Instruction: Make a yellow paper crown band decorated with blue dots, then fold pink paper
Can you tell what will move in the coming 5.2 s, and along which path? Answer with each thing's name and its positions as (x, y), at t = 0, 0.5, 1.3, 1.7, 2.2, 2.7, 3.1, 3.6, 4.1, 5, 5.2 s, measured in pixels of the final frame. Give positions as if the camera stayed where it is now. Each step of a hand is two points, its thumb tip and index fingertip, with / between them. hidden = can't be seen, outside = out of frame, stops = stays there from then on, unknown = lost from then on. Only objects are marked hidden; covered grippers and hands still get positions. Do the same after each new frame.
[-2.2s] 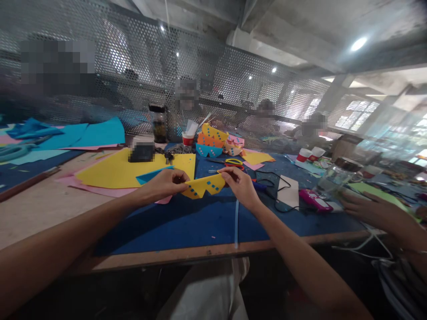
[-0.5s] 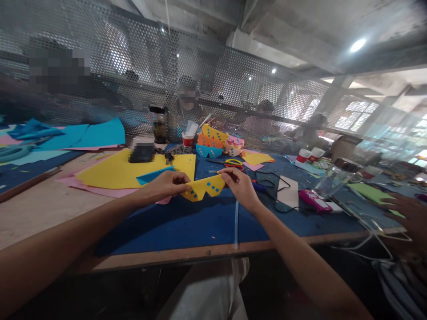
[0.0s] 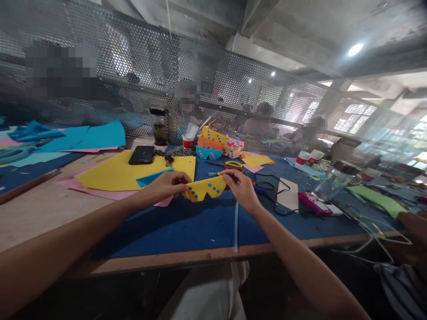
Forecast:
yellow paper band with blue dots: (206, 188) (205, 181) (206, 176) (207, 176) (205, 177) (205, 177) (205, 177) (211, 167) (219, 159) (226, 135) (224, 135)
left hand: (191, 189)/(191, 189) (187, 180)/(190, 171) (188, 176)/(183, 176) (189, 177)/(185, 178) (189, 176)/(183, 178) (189, 175)/(184, 177) (188, 174)/(184, 178) (188, 170)/(187, 173) (190, 174)/(188, 176) (191, 176)/(187, 181) (191, 176)/(187, 180)
right hand: (223, 175)/(220, 175) (227, 171)/(223, 172) (228, 170)/(225, 171) (229, 170)/(225, 171) (227, 174)/(225, 172) (227, 176)/(223, 175) (227, 176)/(222, 177) (233, 170)/(229, 172) (242, 161)/(238, 163) (247, 135)/(244, 139) (245, 136)/(242, 139)

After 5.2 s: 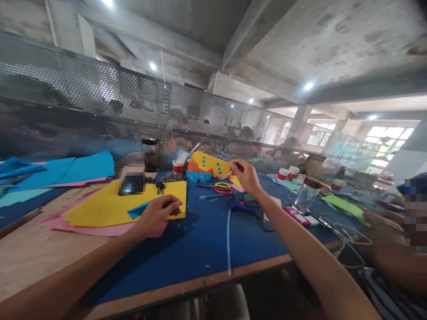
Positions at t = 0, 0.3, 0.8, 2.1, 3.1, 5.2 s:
yellow paper band with blue dots: (212, 164) (205, 174) (187, 191) (224, 153) (219, 149) hidden
left hand: (184, 203)/(180, 207) (182, 202)/(179, 201) (192, 215)/(195, 204) (192, 224)/(192, 227) (191, 225)/(188, 229) (187, 219)/(186, 226)
right hand: (230, 164)/(228, 165) (225, 173)/(222, 175) (210, 188)/(207, 190) (240, 156)/(238, 159) (233, 151)/(230, 152) unknown

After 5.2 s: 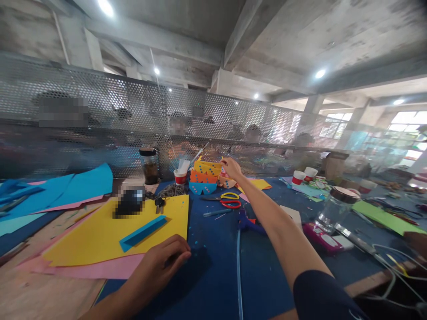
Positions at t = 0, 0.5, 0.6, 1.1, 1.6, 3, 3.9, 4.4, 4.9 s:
blue hot glue gun: (248, 223) (248, 223) (248, 223) (248, 223) (251, 223) (269, 198) (271, 203) stops
folded blue paper strip: (143, 233) (143, 233) (143, 233) (143, 233) (143, 233) (143, 233) (143, 233) (143, 233) (156, 225)
left hand: (188, 252)/(187, 261) (188, 251)/(187, 260) (189, 251)/(187, 260) (181, 239)/(180, 240) (177, 232)/(174, 228) (176, 232)/(178, 225) (175, 234)/(182, 227) (169, 225)/(172, 220) (155, 228)/(158, 221)

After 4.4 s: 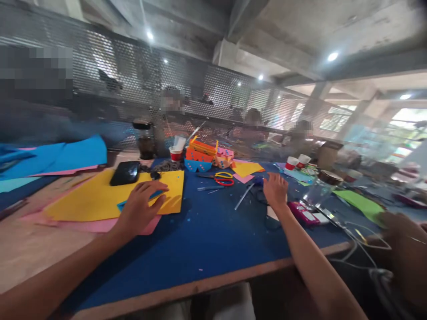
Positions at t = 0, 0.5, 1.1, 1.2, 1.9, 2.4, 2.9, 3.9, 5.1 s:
folded blue paper strip: (124, 204) (152, 194) (166, 203) (167, 204) (157, 206) (158, 205) (167, 206) (156, 208) (157, 202)
left hand: (164, 194)/(167, 190) (151, 197)/(154, 191) (167, 200)/(165, 203) (168, 198)/(165, 202) (148, 190)/(149, 189) (155, 194)/(157, 195) (172, 207)/(172, 202) (144, 182)/(139, 176) (169, 199)/(168, 200)
right hand: (267, 180)/(268, 175) (234, 178)/(229, 175) (214, 191)/(208, 189) (213, 191)/(207, 190) (215, 190)/(210, 190) (216, 189)/(211, 189) (215, 190)/(211, 190) (214, 191)/(210, 191) (179, 200)/(181, 197)

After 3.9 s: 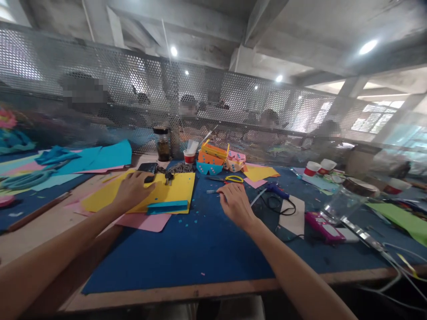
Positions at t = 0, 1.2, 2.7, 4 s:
large yellow paper sheet: (143, 196) (125, 193) (122, 193) (121, 194)
left hand: (158, 182)/(155, 176) (178, 199)/(177, 200) (170, 189)/(169, 190) (174, 199)/(176, 197)
right hand: (222, 194)/(217, 194) (188, 201)/(190, 198) (182, 203)/(181, 202) (178, 198)/(180, 198)

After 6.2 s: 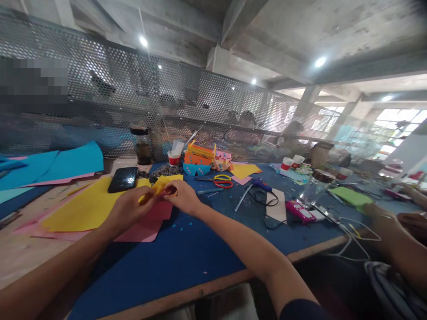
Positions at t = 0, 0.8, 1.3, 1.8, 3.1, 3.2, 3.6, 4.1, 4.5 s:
right hand: (162, 197)/(164, 191) (164, 196)/(169, 195) (168, 196)/(169, 197) (165, 196)/(169, 195) (165, 196)/(168, 198) (165, 196)/(168, 197) (163, 201)/(166, 199) (162, 208)/(160, 202) (162, 208)/(164, 208)

